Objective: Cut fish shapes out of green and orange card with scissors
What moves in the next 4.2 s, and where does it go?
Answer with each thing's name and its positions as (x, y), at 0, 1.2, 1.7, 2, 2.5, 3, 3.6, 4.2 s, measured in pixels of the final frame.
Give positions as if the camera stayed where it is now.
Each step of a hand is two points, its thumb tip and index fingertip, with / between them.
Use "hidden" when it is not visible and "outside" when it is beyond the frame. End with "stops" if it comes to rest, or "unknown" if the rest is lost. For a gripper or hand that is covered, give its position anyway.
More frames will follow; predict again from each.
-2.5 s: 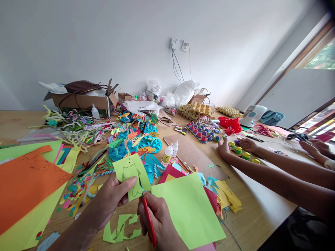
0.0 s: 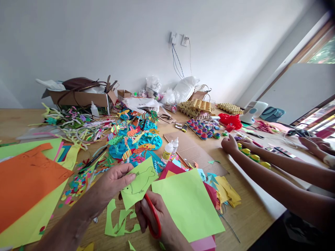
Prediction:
small green card with fish drawing: (139, 182) (139, 184) (141, 185) (140, 185) (141, 185) (141, 186) (140, 188) (134, 193)
left hand: (141, 175)/(138, 180) (141, 178)/(147, 177) (145, 179)/(145, 181) (144, 177)/(139, 184) (145, 178)/(143, 185) (142, 175)/(139, 187) (143, 178)/(141, 189) (138, 183)/(136, 193)
right hand: (142, 196)/(137, 214) (144, 198)/(140, 219) (143, 197)/(135, 217) (143, 198)/(139, 217) (141, 195)/(130, 214) (143, 197)/(132, 219) (139, 199)/(137, 223) (137, 201)/(144, 224)

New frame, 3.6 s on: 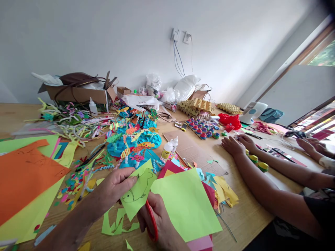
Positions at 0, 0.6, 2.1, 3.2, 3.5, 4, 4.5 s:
red-handled scissors: (150, 211) (146, 212) (143, 196) (148, 196) stops
small green card with fish drawing: (138, 188) (132, 193) (137, 166) (122, 168) (123, 168) (125, 170) (127, 172)
left hand: (142, 178)/(140, 188) (136, 182)/(134, 192) (139, 171)/(138, 185) (129, 163)/(132, 156) (131, 165)/(134, 157) (134, 167)/(139, 162) (136, 168)/(138, 165)
right hand: (137, 199)/(135, 223) (135, 200)/(142, 224) (138, 181)/(134, 198) (139, 190)/(145, 211) (139, 190)/(146, 211) (138, 187)/(141, 210) (138, 187)/(141, 213)

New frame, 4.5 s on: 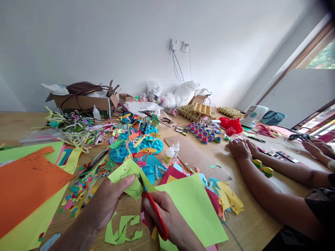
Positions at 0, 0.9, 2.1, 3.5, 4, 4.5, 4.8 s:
red-handled scissors: (152, 202) (153, 205) (151, 213) (151, 216) (153, 215) (155, 215) (163, 216)
small green card with fish drawing: (130, 178) (131, 181) (128, 189) (126, 194) (128, 193) (127, 190) (129, 190)
left hand: (139, 174)/(141, 171) (138, 176)/(143, 174) (135, 186)/(140, 180) (135, 190)/(142, 187) (137, 188)/(137, 193) (135, 184)/(133, 188) (135, 183)/(133, 189)
right hand: (141, 193)/(145, 220) (142, 197)/(145, 222) (143, 210)/(153, 225) (142, 213)/(155, 231) (144, 212)/(158, 229) (147, 216)/(157, 231) (157, 217)/(162, 240)

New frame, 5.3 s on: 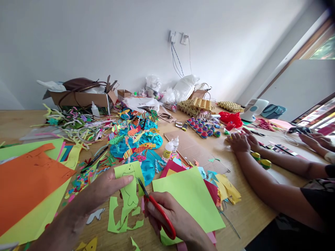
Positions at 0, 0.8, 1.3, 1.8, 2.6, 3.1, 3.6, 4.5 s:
small green card with fish drawing: (130, 183) (132, 185) (132, 186) (134, 184) (134, 185) (134, 186) (135, 187) (134, 190)
left hand: (136, 177)/(140, 179) (142, 175)/(146, 178) (140, 177)/(145, 177) (142, 176)/(147, 172) (142, 176)/(147, 178) (142, 178)/(147, 179) (141, 176)/(146, 172) (141, 177)/(147, 171)
right hand: (148, 201)/(148, 221) (143, 193)/(144, 215) (142, 194)/(147, 217) (140, 189)/(143, 213) (143, 191)/(141, 217) (143, 193)/(135, 217) (143, 193)/(144, 216) (140, 195)/(146, 214)

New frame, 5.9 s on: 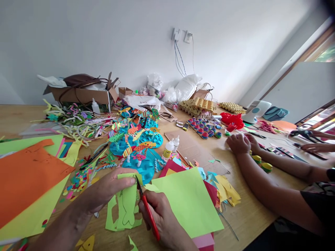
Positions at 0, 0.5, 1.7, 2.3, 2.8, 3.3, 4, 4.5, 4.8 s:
red-handled scissors: (147, 206) (148, 208) (157, 213) (159, 214) (160, 217) (160, 218) (152, 195) stops
small green card with fish drawing: (127, 198) (127, 200) (127, 212) (129, 217) (124, 222) (120, 219) (127, 165) stops
left hand: (139, 181)/(140, 185) (140, 183)/(141, 192) (141, 195)/(144, 203) (138, 194)/(145, 192) (140, 202)/(143, 215) (140, 201)/(140, 219) (141, 168)/(138, 169) (141, 166)/(140, 166) (145, 163)/(141, 161)
right hand: (138, 199)/(146, 217) (137, 199)/(147, 219) (147, 212)/(161, 222) (146, 211)/(161, 224) (148, 217)/(163, 226) (149, 215)/(165, 226) (146, 184)/(146, 204) (145, 184)/(148, 203) (144, 183)/(145, 201)

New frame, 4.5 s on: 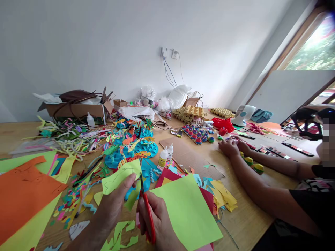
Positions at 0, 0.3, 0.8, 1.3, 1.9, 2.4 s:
right hand: (138, 195)/(142, 216) (137, 194)/(139, 213) (139, 194)/(140, 210) (142, 195)/(142, 209) (145, 195)/(144, 212) (141, 196)/(144, 217)

